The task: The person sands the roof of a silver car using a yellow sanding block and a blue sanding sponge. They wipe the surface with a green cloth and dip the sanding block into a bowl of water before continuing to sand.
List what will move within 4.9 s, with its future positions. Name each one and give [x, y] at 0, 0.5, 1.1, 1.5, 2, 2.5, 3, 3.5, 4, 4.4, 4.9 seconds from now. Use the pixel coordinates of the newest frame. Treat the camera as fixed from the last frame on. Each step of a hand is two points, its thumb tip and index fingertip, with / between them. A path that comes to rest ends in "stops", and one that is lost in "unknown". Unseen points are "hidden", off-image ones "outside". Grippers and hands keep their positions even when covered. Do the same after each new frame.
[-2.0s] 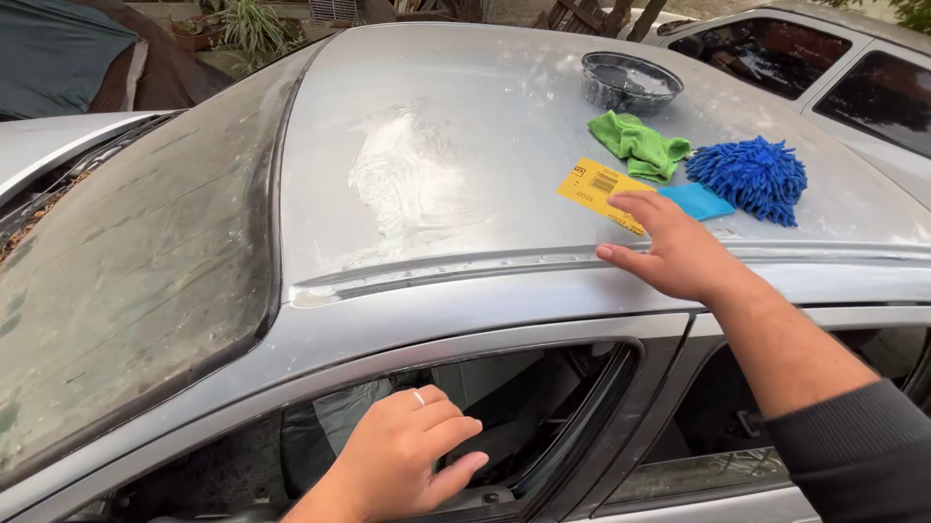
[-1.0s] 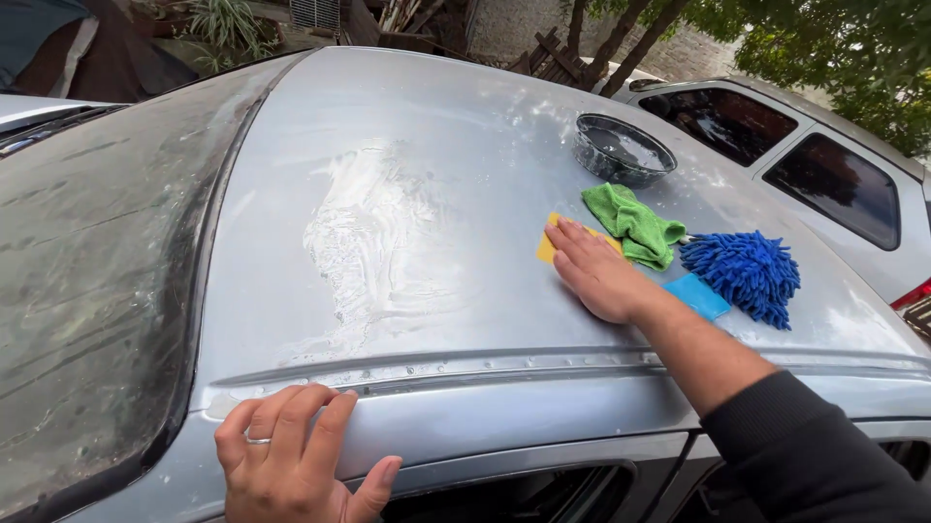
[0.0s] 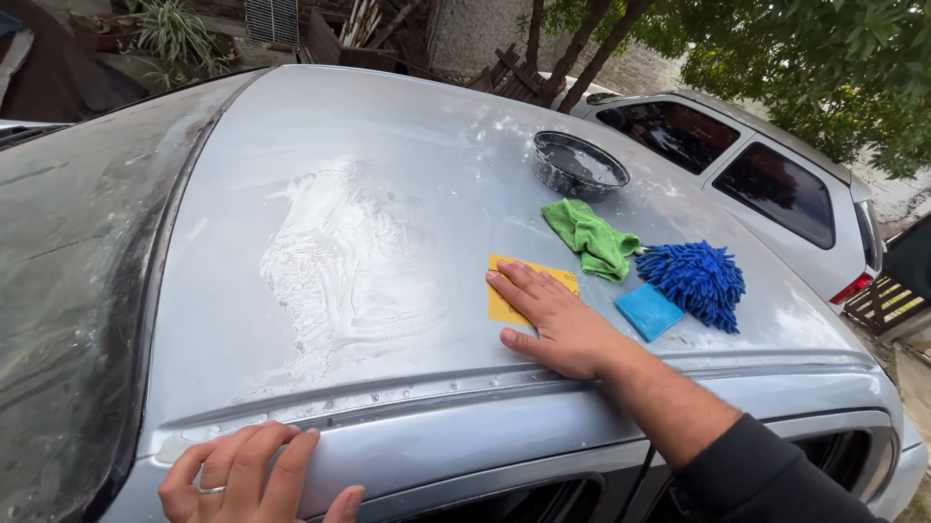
yellow sandpaper sheet: [529, 289] [505, 251] [518, 301] [494, 292] [443, 236] [430, 303] [397, 258] [370, 260] [364, 301] [458, 293] [554, 325]
right hand: [498, 332]/[490, 271] [475, 297]/[479, 246] [493, 351]/[485, 282] [470, 342]/[455, 274] [431, 282]/[424, 236] [414, 346]/[398, 276] [369, 311]/[368, 252] [335, 310]/[337, 246] [343, 347]/[328, 280] [447, 340]/[422, 296] [526, 360]/[493, 316]

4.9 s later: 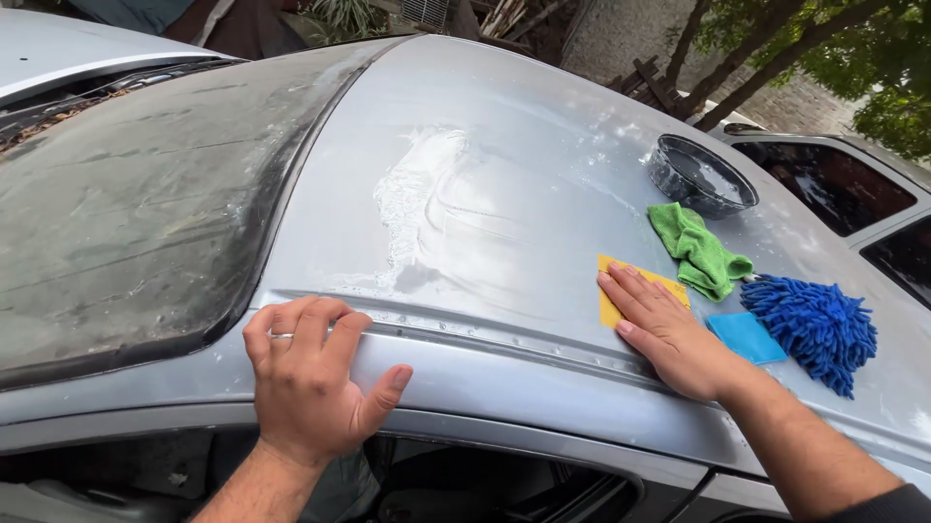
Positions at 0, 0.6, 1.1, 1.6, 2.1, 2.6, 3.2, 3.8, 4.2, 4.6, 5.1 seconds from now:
yellow sandpaper sheet: [640, 295] [621, 312] [632, 300] [652, 306] [565, 285] [496, 254] [588, 277] [472, 242] [500, 258] [615, 287] [704, 293]
right hand: [599, 323]/[576, 274] [572, 372]/[560, 282] [626, 392]/[581, 298] [622, 397]/[587, 297] [553, 384]/[524, 282] [484, 368]/[460, 267] [540, 371]/[518, 276] [449, 347]/[434, 250] [477, 351]/[461, 261] [565, 362]/[547, 278] [644, 349]/[631, 282]

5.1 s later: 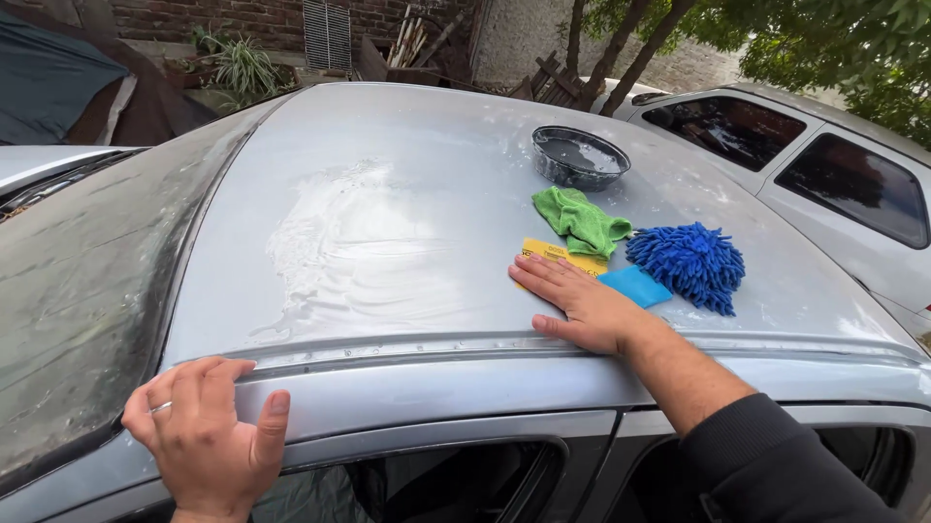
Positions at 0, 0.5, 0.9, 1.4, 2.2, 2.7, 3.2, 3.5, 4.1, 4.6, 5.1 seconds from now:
flat blue sanding sponge: [634, 286] [647, 289] [625, 284] [644, 221] [212, 341] [508, 293] [263, 276] [526, 255] [288, 229] [560, 234] [287, 211]
left hand: [285, 392]/[246, 369] [274, 386]/[238, 379] [276, 385]/[239, 365] [208, 418]/[178, 372] [163, 435]/[123, 369] [183, 422]/[141, 368] [174, 416]/[137, 369] [174, 413]/[138, 374] [188, 416]/[145, 376] [182, 407]/[136, 374] [176, 403]/[136, 375]
right hand: [529, 325]/[510, 269] [635, 304]/[631, 263] [631, 306]/[622, 272] [639, 211]/[635, 202] [231, 321]/[188, 349] [513, 304]/[482, 312] [282, 245]/[258, 273] [535, 254]/[498, 266] [312, 209]/[285, 233] [561, 236]/[528, 235] [314, 187]/[286, 208]

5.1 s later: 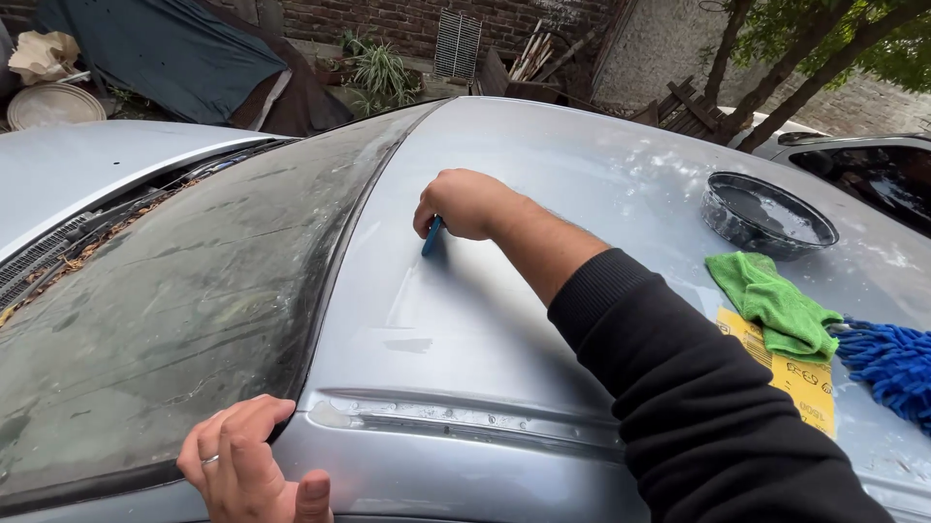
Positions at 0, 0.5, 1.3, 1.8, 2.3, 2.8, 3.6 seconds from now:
flat blue sanding sponge: [432, 235] [719, 260] [730, 257] [439, 189] [719, 235] [515, 163] [904, 334]
left hand: [320, 459]/[280, 403] [332, 459]/[280, 406] [337, 464]/[285, 410] [331, 467]/[278, 412] [256, 425]/[261, 411] [216, 475]/[217, 460] [343, 483]/[303, 421]
right hand: [465, 215]/[433, 233] [739, 259]/[700, 260] [751, 253]/[707, 254] [470, 179]/[440, 192] [736, 225]/[702, 231] [543, 155]/[510, 164] [914, 359]/[882, 321]

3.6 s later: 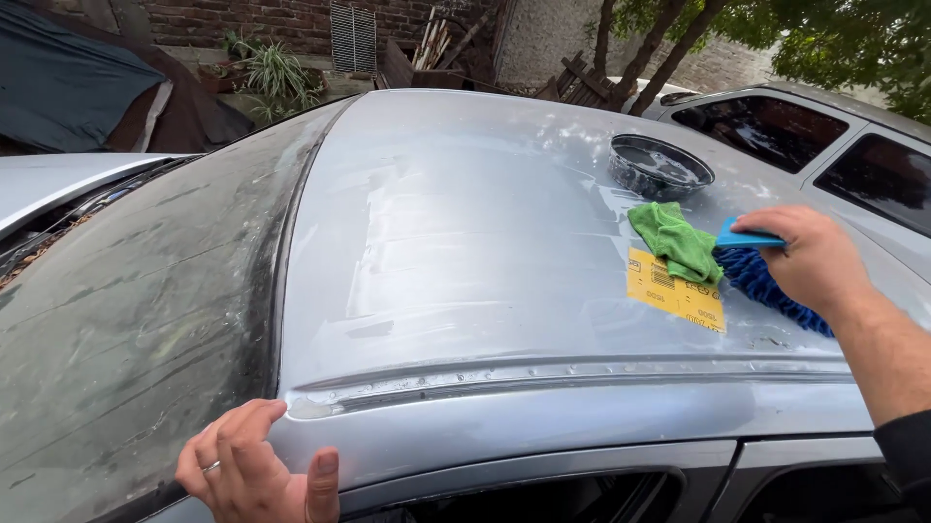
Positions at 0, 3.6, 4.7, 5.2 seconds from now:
flat blue sanding sponge: [749, 235] [744, 330] [764, 293] [814, 279]
right hand: [759, 253]/[734, 229] [738, 347]/[733, 311] [756, 301]/[755, 274] [801, 263]/[842, 246]

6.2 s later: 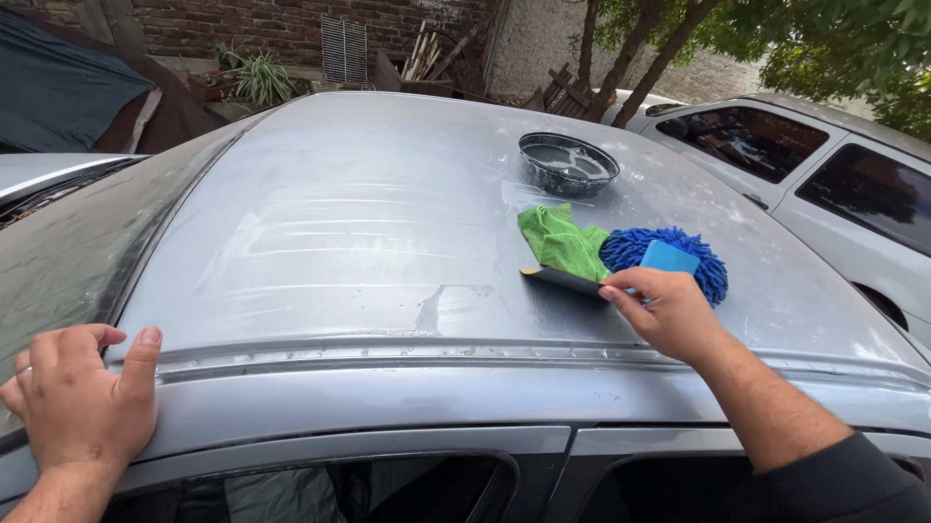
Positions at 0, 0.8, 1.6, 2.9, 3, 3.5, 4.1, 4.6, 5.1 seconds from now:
yellow sandpaper sheet: [570, 282] [564, 226] [673, 196] [572, 165] [586, 166] [546, 153] [546, 160] [568, 165] [560, 161]
left hand: [150, 344]/[111, 359] [135, 345]/[112, 356] [144, 343]/[115, 360] [150, 347]/[117, 366] [149, 347]/[118, 367] [127, 352]/[107, 373] [139, 349]/[112, 365] stops
right hand: [607, 295]/[607, 288] [583, 207]/[594, 214] [700, 183]/[697, 198] [590, 144]/[610, 155] [596, 147]/[613, 155] [557, 151]/[566, 146] [546, 154]/[573, 169] [572, 164]/[588, 167] [568, 169]/[579, 157]

